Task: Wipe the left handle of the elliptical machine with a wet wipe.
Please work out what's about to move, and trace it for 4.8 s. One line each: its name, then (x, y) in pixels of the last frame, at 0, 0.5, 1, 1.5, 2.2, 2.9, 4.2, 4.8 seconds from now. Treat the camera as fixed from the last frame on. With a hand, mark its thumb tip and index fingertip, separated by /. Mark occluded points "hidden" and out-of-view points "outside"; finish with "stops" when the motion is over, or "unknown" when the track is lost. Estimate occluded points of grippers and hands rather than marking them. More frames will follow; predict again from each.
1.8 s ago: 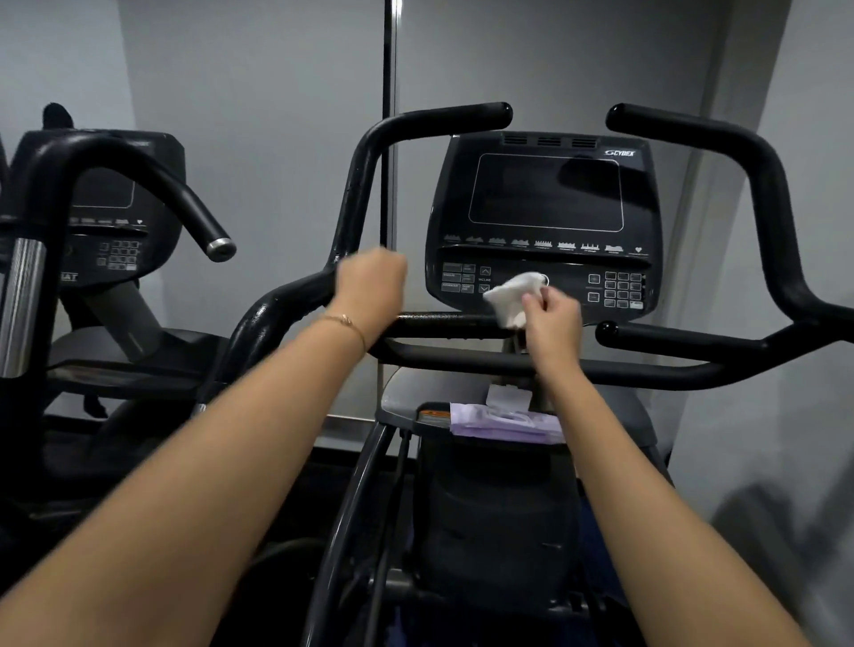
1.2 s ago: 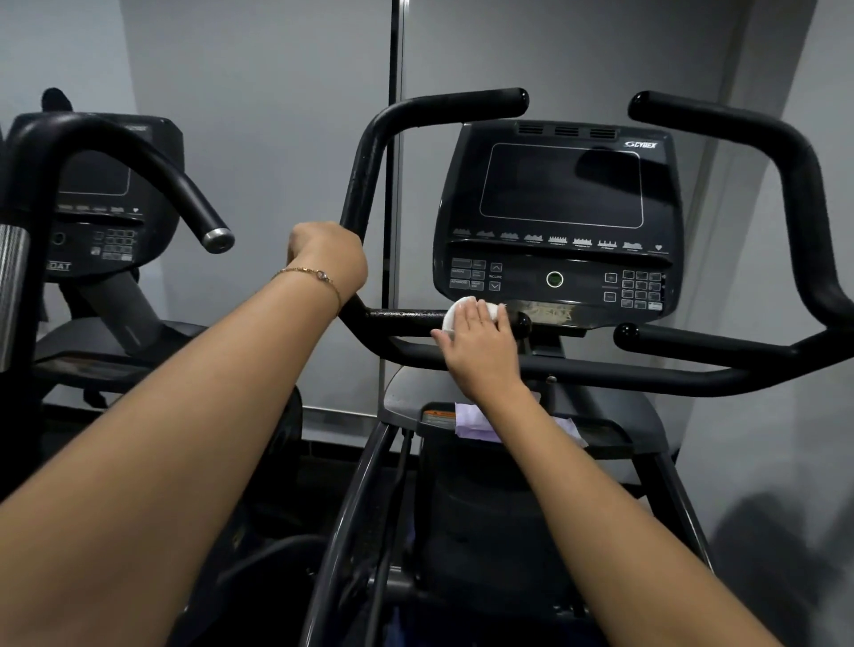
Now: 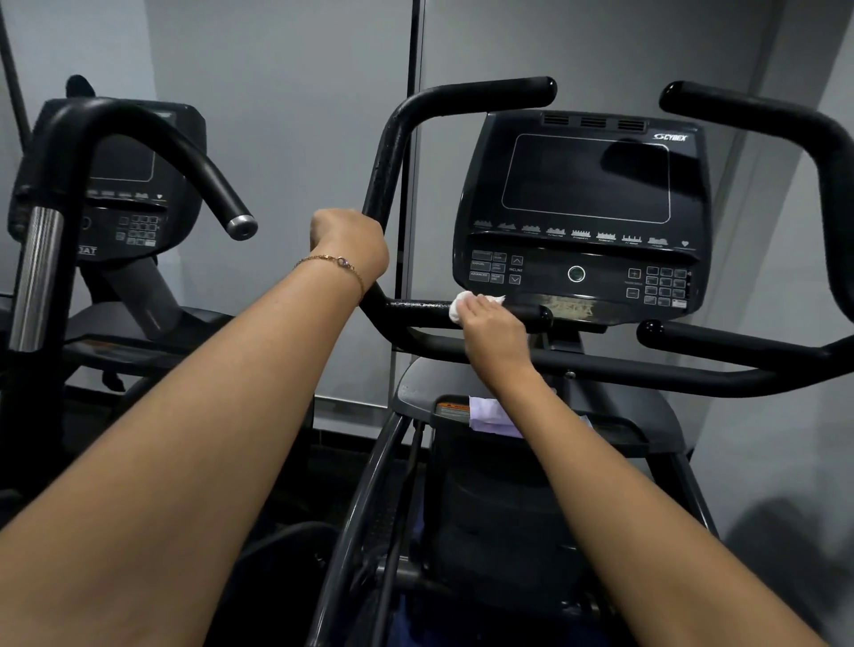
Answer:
white wet wipe: (467, 306) (503, 306) (487, 304) (485, 306) (446, 304) (409, 301) (398, 300) (393, 297)
right hand: (477, 332)/(465, 322) (510, 337)/(496, 323) (506, 315)/(493, 313) (495, 331)/(482, 323) (455, 330)/(443, 317) (422, 328)/(409, 317) (418, 356)/(404, 340) (412, 301)/(397, 301)

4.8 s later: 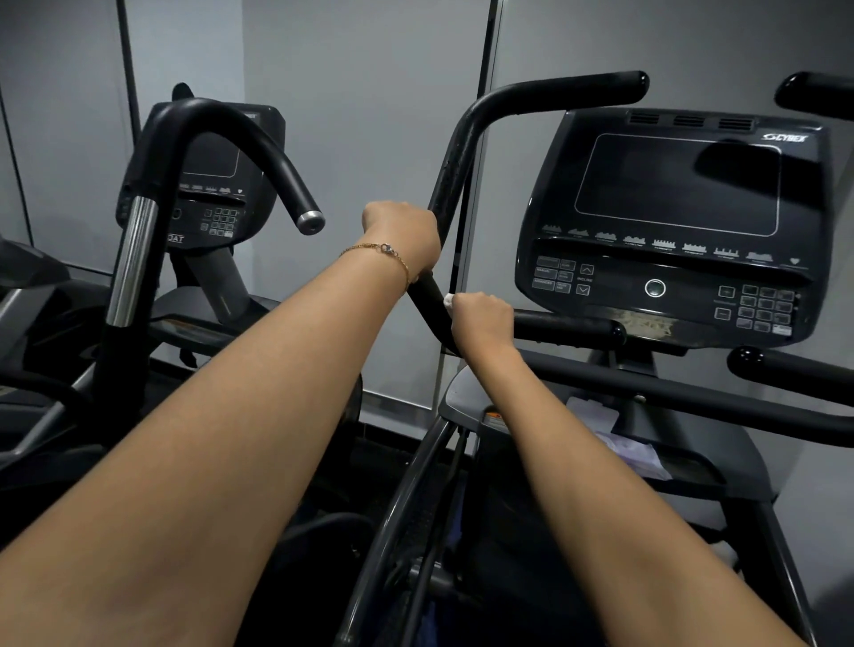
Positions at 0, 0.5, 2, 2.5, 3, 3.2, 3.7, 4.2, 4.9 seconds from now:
white wet wipe: (451, 300) (473, 303) (519, 310) (547, 313) (559, 312) (556, 313) (579, 355) (566, 356) (584, 355)
left hand: (410, 250)/(411, 244) (408, 246)/(413, 249) (418, 268)/(410, 262) (417, 267)/(410, 259) (417, 267)/(413, 259) (418, 266)/(413, 262) stops
right hand: (471, 306)/(455, 304) (490, 311)/(472, 300) (542, 315)/(523, 309) (565, 334)/(548, 321) (577, 312)/(566, 307) (572, 318)/(556, 308) (583, 349)/(588, 348) (572, 353)/(575, 351) (587, 348)/(592, 346)

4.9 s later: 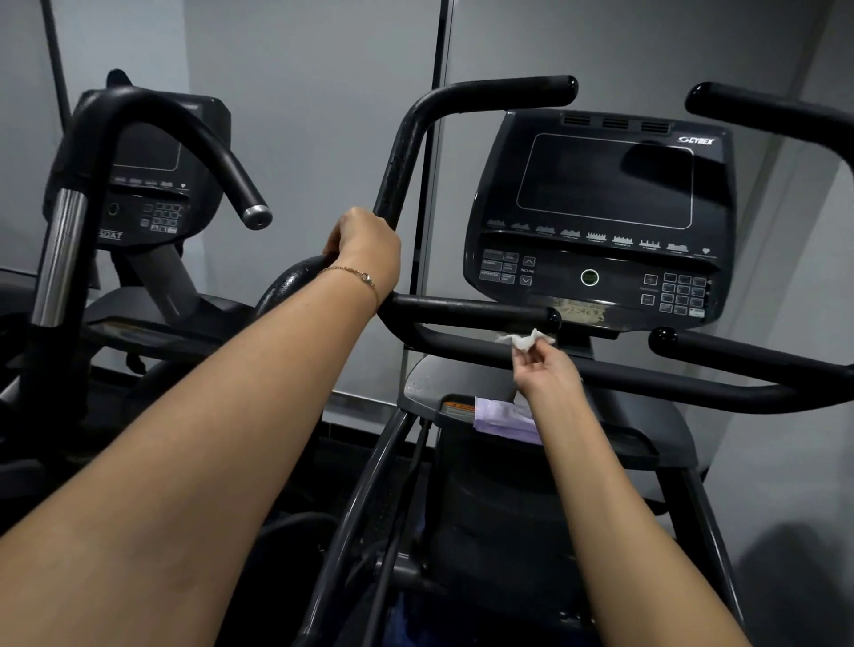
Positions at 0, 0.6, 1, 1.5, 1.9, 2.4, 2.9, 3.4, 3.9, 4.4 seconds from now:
white wet wipe: (524, 340) (508, 343) (514, 331) (475, 304) (518, 301) (501, 299) (464, 293) (419, 343) (420, 331) (417, 329)
right hand: (528, 334)/(531, 331) (515, 340)/(514, 335) (528, 331)/(529, 326) (493, 333)/(483, 310) (528, 329)/(521, 311) (504, 331)/(498, 309) (470, 322)/(465, 305) (427, 345)/(424, 337) (422, 333)/(423, 326) (420, 327)/(424, 323)

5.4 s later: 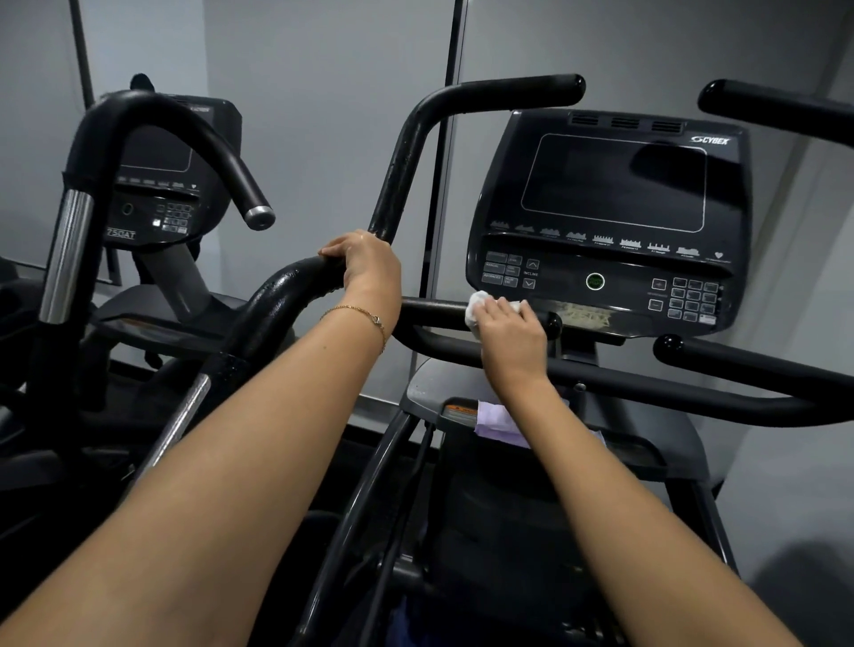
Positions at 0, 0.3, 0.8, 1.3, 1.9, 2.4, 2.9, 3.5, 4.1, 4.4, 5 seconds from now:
white wet wipe: (480, 308) (429, 304) (472, 309) (473, 312) (481, 315) (450, 311) (487, 224) (512, 167) (535, 105) (541, 74) (503, 77)
left hand: (346, 269)/(349, 249) (352, 263)/(349, 252) (359, 254)/(352, 263) (369, 257)/(365, 252) (366, 259)/(365, 249) (366, 262)/(362, 252) (456, 196)/(451, 216) (492, 159)/(499, 151) (438, 93)/(439, 73) (423, 116)/(430, 83) (415, 117)/(425, 83)
right hand: (494, 345)/(483, 323) (447, 336)/(436, 324) (507, 320)/(481, 318) (491, 353)/(486, 320) (503, 331)/(494, 300) (468, 317)/(459, 293) (501, 214)/(489, 211) (525, 160)/(519, 163) (546, 82)/(547, 76) (539, 88)/(541, 83) (515, 87)/(502, 59)

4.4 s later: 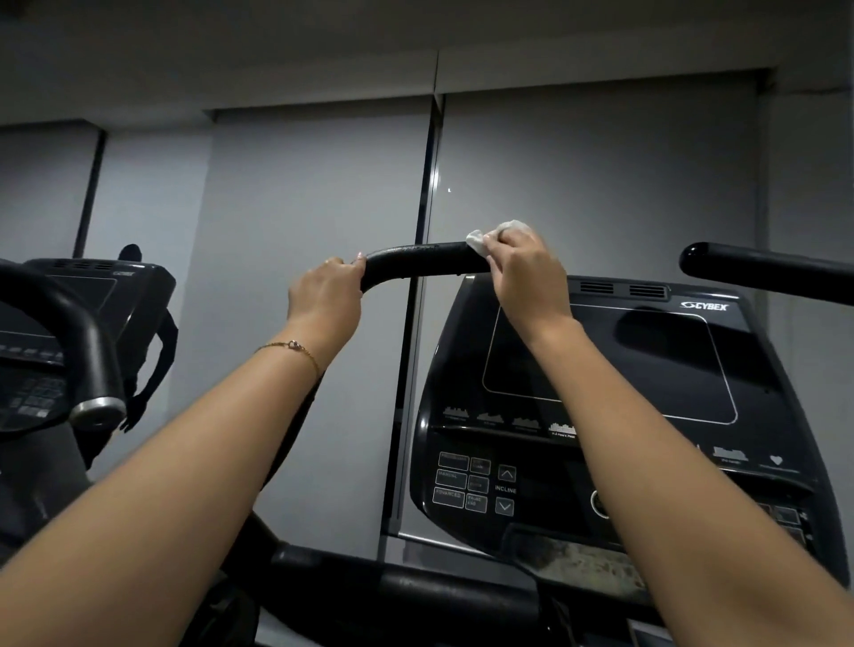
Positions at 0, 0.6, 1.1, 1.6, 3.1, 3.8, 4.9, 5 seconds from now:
white wet wipe: (490, 237) (446, 240) (464, 239) (402, 245) (462, 273) (421, 274) (396, 245) (410, 244)
right hand: (489, 251)/(491, 247) (459, 250)/(443, 224) (481, 241)/(468, 230) (422, 252)/(401, 233) (470, 257)/(468, 274) (413, 278)/(415, 276) (409, 256)/(395, 227) (430, 253)/(414, 223)

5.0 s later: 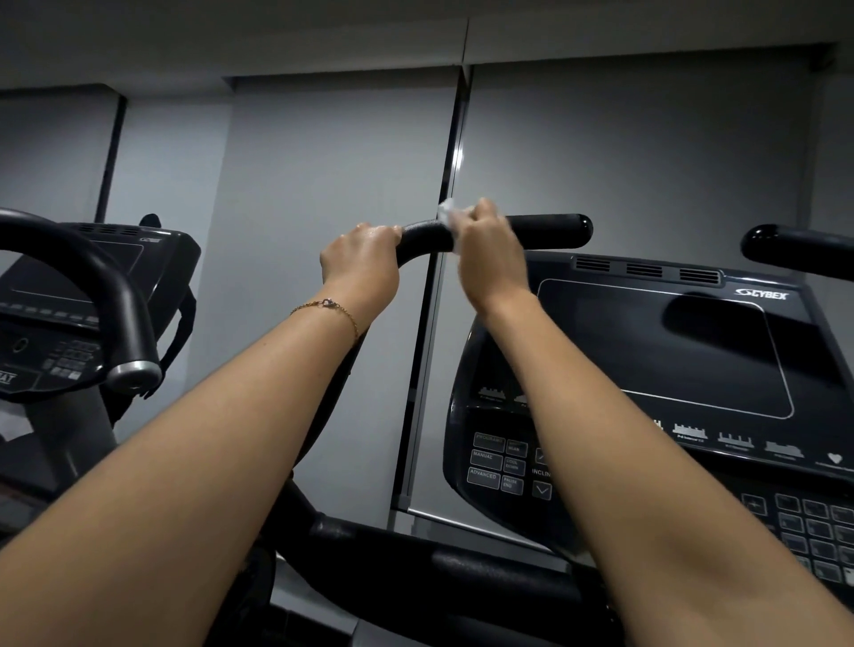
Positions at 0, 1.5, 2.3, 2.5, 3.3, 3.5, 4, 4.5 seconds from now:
white wet wipe: (451, 216) (451, 210) (425, 218) (402, 226) (362, 266) (367, 258) (364, 270) (362, 276)
left hand: (374, 247)/(391, 223) (374, 249)/(388, 226) (368, 267)/(379, 251) (349, 292)/(343, 272) (338, 312)/(335, 306) (339, 313)/(335, 305) (341, 317)/(333, 301) (338, 333)/(333, 324)
right hand: (472, 226)/(456, 194) (465, 222)/(454, 196) (450, 232)/(428, 191) (423, 245)/(401, 205) (359, 270)/(370, 280) (376, 272)/(361, 269) (364, 265)/(374, 285) (361, 272)/(360, 293)

